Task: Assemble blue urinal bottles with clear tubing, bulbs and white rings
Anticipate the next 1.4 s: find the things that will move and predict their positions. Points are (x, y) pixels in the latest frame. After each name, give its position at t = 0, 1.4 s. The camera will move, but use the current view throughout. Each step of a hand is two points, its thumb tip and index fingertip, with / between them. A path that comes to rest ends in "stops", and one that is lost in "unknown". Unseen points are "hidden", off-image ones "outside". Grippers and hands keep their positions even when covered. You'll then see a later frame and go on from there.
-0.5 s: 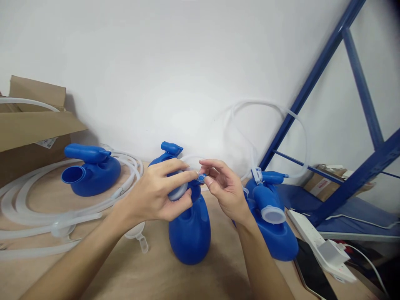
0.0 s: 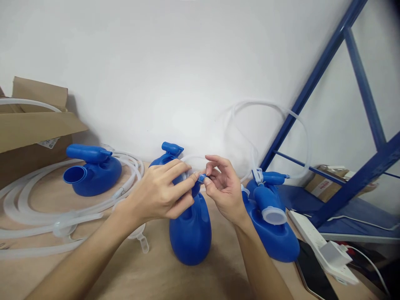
blue funnel cup with handle and lid: (186, 185) (155, 195)
left hand: (189, 185)/(198, 178) (168, 178)/(166, 170)
right hand: (203, 178)/(203, 158) (200, 220)/(193, 192)

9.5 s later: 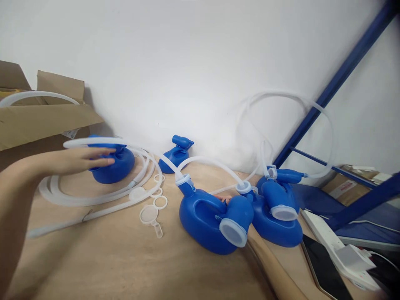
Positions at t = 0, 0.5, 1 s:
clear tube with white cap: (112, 142) (112, 136) (111, 124)
metal wire hose clamp: (86, 217) (109, 191) (145, 151)

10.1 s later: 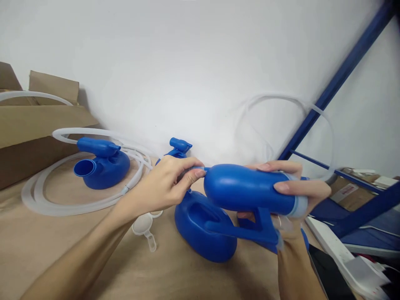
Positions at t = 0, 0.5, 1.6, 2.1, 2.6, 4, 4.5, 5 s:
blue funnel cup with handle and lid: hidden (260, 168) (283, 161) (287, 164) (294, 167) hidden (305, 216) (298, 214)
clear tube with white cap: (97, 132) (98, 117) (123, 109) (122, 110) (123, 111) (121, 113) (124, 110) (117, 115)
metal wire hose clamp: hidden hidden (173, 167) (175, 166) (179, 168) (179, 167) (180, 168) (189, 174)
left hand: (204, 168)/(204, 179) (203, 162)/(199, 165) (174, 168)/(172, 168) (174, 167)/(171, 170) (175, 169)/(180, 173) (166, 166)/(171, 171) (172, 164)/(174, 168) (178, 171)/(183, 175)

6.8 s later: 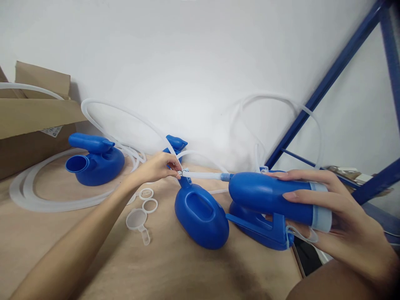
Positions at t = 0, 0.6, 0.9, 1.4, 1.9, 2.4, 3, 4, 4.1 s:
blue funnel cup with handle and lid: (275, 197) (262, 195) (242, 197) (247, 197) (244, 200) (247, 201) (224, 183) (202, 180) (202, 179)
clear tube with white cap: (119, 107) (119, 108) (116, 111) (104, 115) (100, 119) (104, 118) (102, 127) (111, 105) (110, 106)
metal wire hose clamp: (181, 174) (188, 174) (201, 179) (200, 176) (201, 179) (203, 178) (192, 178) hidden hidden
left hand: (180, 175)/(180, 172) (187, 170)/(187, 176) (197, 176)/(197, 182) (195, 173)/(196, 180) (199, 177)/(197, 183) (201, 176)/(201, 178) (201, 187)/(203, 184) (193, 189)/(195, 181) (192, 188)/(196, 178)
right hand: (284, 208)/(280, 199) (270, 203)/(263, 197) (258, 204)/(245, 205) (262, 206)/(246, 212) (259, 209)/(246, 217) (265, 211)/(251, 218) (235, 191)/(239, 156) (203, 199)/(216, 200) (203, 197)/(217, 198)

